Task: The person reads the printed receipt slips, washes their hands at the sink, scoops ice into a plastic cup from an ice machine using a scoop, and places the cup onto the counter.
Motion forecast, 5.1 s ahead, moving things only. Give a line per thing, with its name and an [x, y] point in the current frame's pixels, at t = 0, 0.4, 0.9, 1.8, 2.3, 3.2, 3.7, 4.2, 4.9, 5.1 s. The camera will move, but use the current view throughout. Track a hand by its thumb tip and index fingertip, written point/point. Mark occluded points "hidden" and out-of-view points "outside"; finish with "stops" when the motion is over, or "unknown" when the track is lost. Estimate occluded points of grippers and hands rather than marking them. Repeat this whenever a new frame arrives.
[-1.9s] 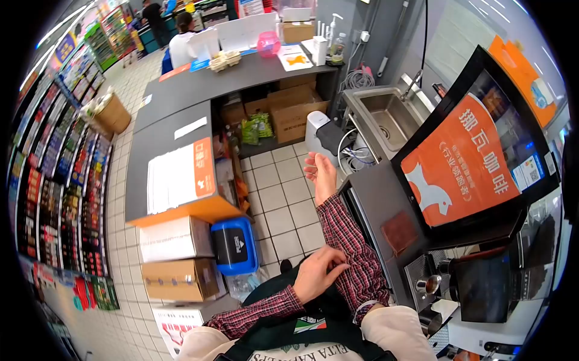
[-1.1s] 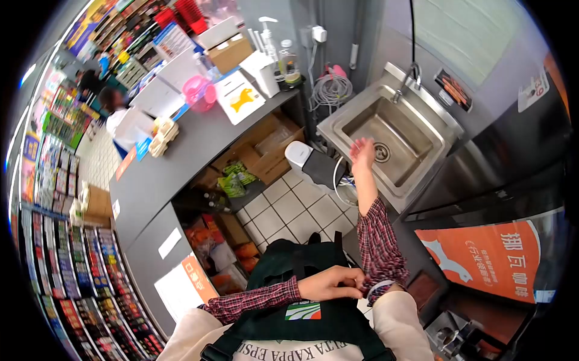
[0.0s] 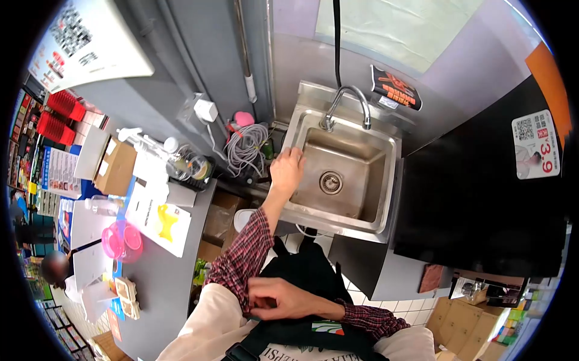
left hand: [303, 158]/[299, 151] [314, 120]/[315, 118] [334, 122]/[331, 123] [331, 144]/[341, 149] [337, 154]/[339, 160] [355, 145]/[352, 153] [334, 145]/[340, 152] [354, 165]/[357, 156] [347, 165]/[349, 160] [342, 152]/[348, 153]
right hand: [255, 313]/[259, 305] [347, 177]/[343, 178] [358, 142]/[350, 141] [341, 148]/[337, 150] [341, 159]/[333, 168] [343, 153]/[342, 149] [340, 159]/[340, 156] [349, 147]/[343, 150] [353, 148]/[349, 154] [350, 145]/[346, 148]

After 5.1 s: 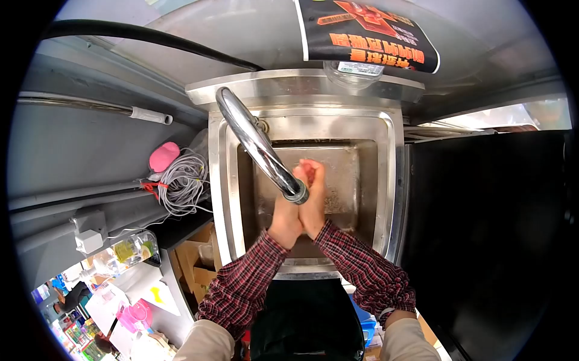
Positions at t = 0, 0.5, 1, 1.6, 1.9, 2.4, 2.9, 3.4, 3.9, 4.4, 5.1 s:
left hand: [296, 176]/[309, 170] [282, 161]/[296, 152] [290, 163]/[315, 171] [284, 164]/[290, 188] [279, 166]/[293, 179] [310, 204]/[315, 192] [306, 196]/[314, 181] [290, 183]/[305, 186] [289, 175]/[297, 191] [273, 161]/[295, 173] [274, 181]/[292, 174]
right hand: [304, 166]/[302, 166] [325, 163]/[307, 156] [298, 172]/[301, 173] [295, 199]/[291, 196] [297, 190]/[293, 181] [301, 175]/[292, 173] [314, 161]/[308, 176] [289, 195]/[293, 179] [302, 199]/[299, 192] [294, 184]/[292, 179] [279, 212]/[282, 193]

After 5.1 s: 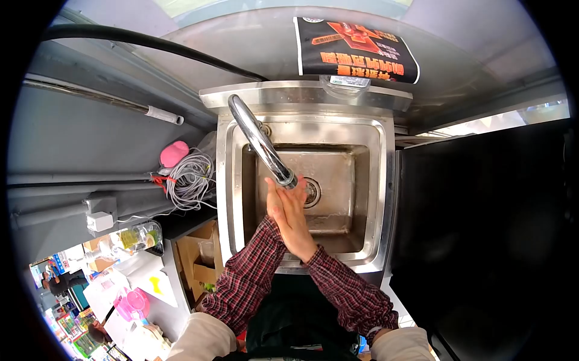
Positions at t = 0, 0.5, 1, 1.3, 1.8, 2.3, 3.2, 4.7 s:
left hand: [274, 180]/[290, 175] [290, 171]/[296, 161] [303, 196]/[307, 186] [296, 190]/[300, 182] [296, 178]/[307, 184] [282, 167]/[289, 190] [261, 147]/[267, 143] [306, 231]/[299, 208]
right hand: [276, 205]/[280, 189] [309, 152]/[294, 164] [306, 172]/[300, 182] [297, 164]/[293, 175] [295, 194]/[298, 180] [295, 195]/[290, 189] [296, 158]/[291, 176] [326, 219]/[332, 218]

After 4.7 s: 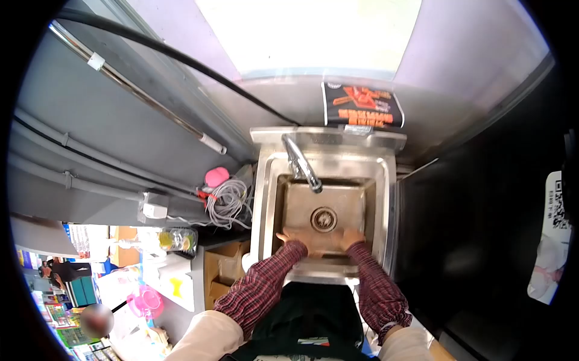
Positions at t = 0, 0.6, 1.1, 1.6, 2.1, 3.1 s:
left hand: [323, 245]/[319, 227] [319, 255]/[322, 248] [312, 260]/[318, 232] [314, 241]/[306, 246] [311, 245]/[307, 247] [289, 312]/[291, 306]
right hand: [340, 234]/[345, 235] [343, 247]/[346, 246] [338, 249]/[345, 243] [342, 246]/[351, 249] [343, 250]/[348, 246] outside/[352, 357]

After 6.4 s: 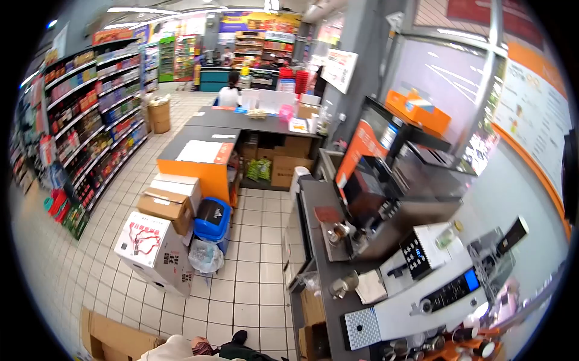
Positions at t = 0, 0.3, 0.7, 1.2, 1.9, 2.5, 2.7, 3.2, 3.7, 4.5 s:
clear plastic cup: hidden hidden outside [467, 356] outside [313, 312] [276, 291] [248, 259] [252, 199] [218, 149]
left hand: [206, 338]/[205, 339] [237, 312]/[234, 312] [264, 314]/[260, 314] [232, 316]/[228, 315] [235, 316]/[233, 317] [226, 312]/[222, 307] [222, 317]/[220, 311] [250, 278]/[256, 273] [256, 213]/[253, 212] [224, 156]/[221, 160]
right hand: outside outside outside outside/[475, 356] unknown

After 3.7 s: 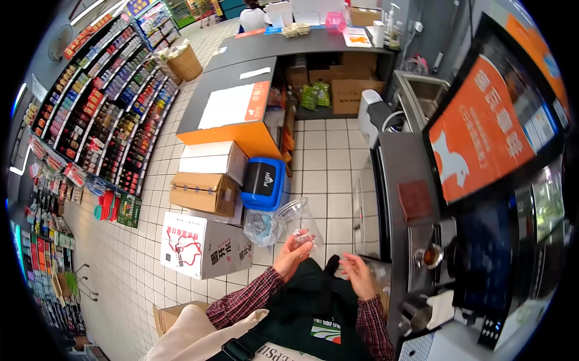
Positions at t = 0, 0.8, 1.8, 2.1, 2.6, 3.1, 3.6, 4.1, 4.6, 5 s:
clear plastic cup: [300, 224] [240, 111] [308, 150] [305, 143] [299, 136] [296, 137] [300, 136] [297, 137] [280, 168] [254, 211]
left hand: [309, 247]/[307, 232] [252, 119]/[250, 123] [317, 147]/[325, 163] [314, 139]/[323, 154] [309, 132]/[319, 148] [306, 133]/[316, 149] [310, 131]/[319, 147] [309, 133]/[314, 149] [297, 168]/[295, 183] [262, 221]/[256, 227]
right hand: [346, 262]/[345, 255] [319, 107]/[319, 111] [291, 74]/[293, 77] [290, 77]/[291, 80] [298, 78]/[300, 81] [331, 90]/[335, 92] [312, 91]/[314, 95] [321, 89]/[324, 92] [326, 88]/[329, 92] [346, 125]/[347, 129]

